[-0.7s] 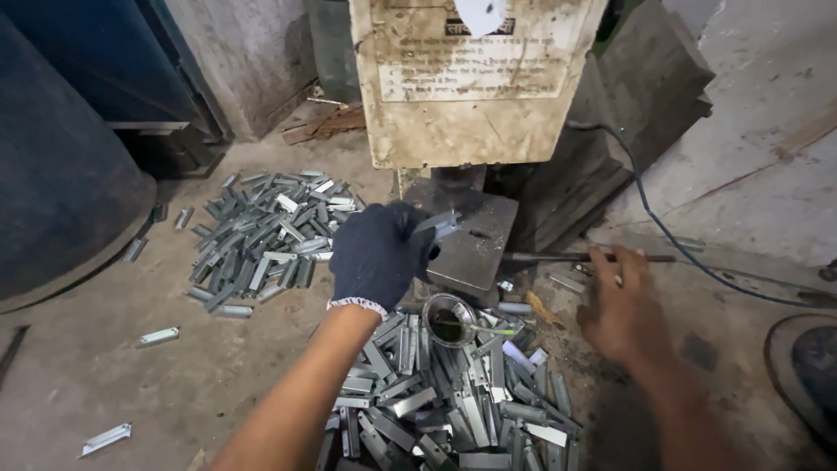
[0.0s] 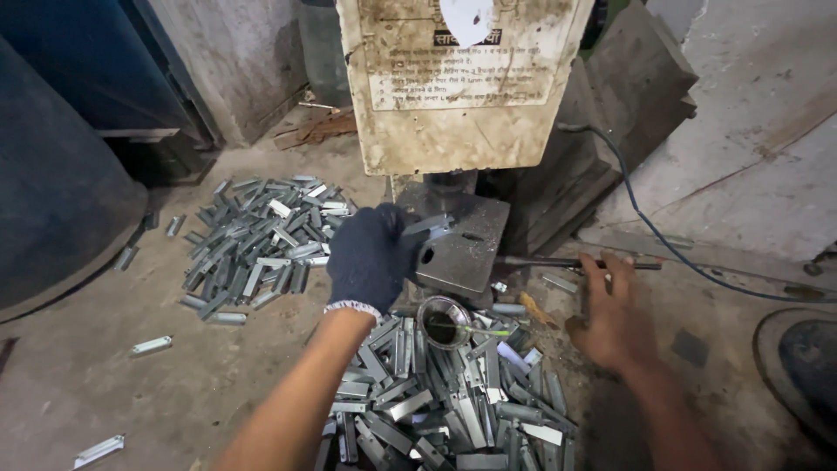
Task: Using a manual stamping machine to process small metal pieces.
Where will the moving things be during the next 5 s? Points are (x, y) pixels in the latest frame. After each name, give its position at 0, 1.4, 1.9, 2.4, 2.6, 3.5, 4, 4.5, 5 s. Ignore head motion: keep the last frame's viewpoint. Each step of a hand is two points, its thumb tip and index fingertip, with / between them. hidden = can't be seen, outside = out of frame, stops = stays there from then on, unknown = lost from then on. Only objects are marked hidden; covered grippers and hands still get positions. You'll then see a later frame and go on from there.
metal press lever rod: (579, 263) (604, 242) (600, 244) (603, 242) (610, 229) stops
small silver metal channel piece: (428, 226) (429, 234) (433, 237) (440, 254) (438, 273) hidden hidden hidden hidden
small silver metal channel piece: hidden hidden hidden hidden hidden hidden hidden (343, 247) (449, 246)
left hand: (423, 233)/(404, 230) (450, 239)/(434, 242) (444, 250)/(430, 239) (428, 244)/(425, 266) (417, 256)/(428, 290) (350, 357)/(349, 357) (424, 423)/(412, 419) (353, 268)/(335, 267) (438, 240)/(420, 239)
right hand: (572, 326)/(588, 255) (593, 288)/(605, 232) (591, 290)/(604, 235) (589, 289)/(605, 234) (588, 280)/(607, 226) (584, 289)/(604, 232) (583, 292)/(604, 235) (582, 285)/(605, 226) (581, 283)/(606, 225)

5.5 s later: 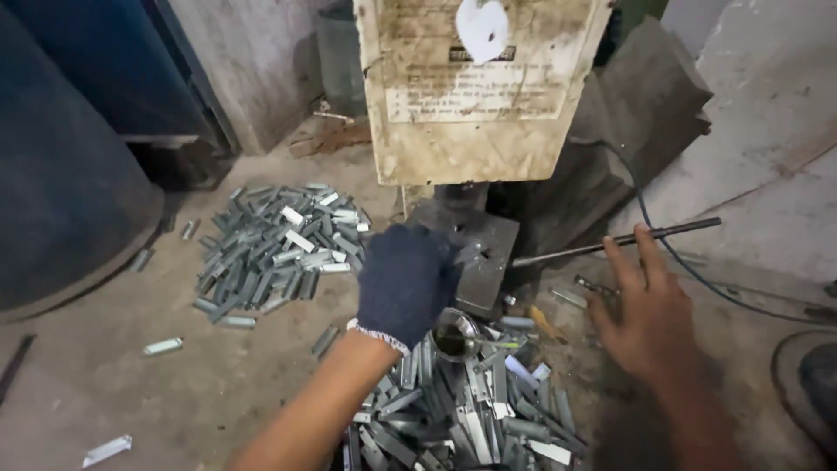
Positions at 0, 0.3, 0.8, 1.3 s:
metal press lever rod: (616, 242) (616, 241) (612, 241) (604, 266)
small silver metal channel piece: (458, 255) (447, 248) (445, 242) (444, 241)
right hand: (591, 296)/(611, 236) (588, 301)/(610, 239) (588, 298)/(607, 237) (585, 317)/(603, 261)

